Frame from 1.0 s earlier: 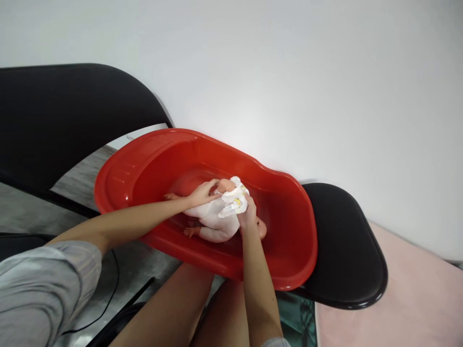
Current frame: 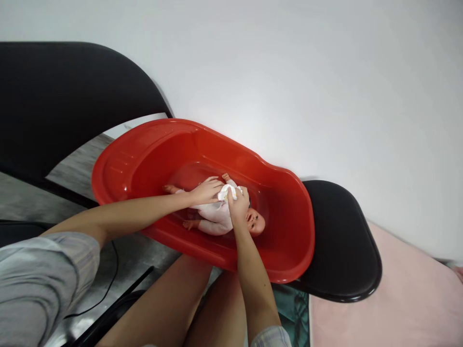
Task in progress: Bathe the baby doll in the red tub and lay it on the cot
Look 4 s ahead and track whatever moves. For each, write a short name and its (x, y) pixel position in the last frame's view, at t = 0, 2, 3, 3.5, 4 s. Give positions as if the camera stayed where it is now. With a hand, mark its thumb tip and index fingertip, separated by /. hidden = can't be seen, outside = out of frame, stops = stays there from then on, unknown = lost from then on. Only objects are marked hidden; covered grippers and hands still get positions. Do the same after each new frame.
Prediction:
baby doll with white body: (219, 210) (224, 206) (236, 200) (244, 196) (305, 279)
small white patterned washcloth: (229, 194) (174, 214) stops
left hand: (221, 198)/(227, 194) (206, 200)/(216, 179) unknown

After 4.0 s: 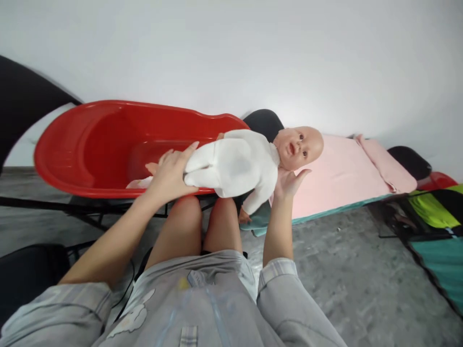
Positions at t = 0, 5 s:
baby doll with white body: (240, 164) (311, 181)

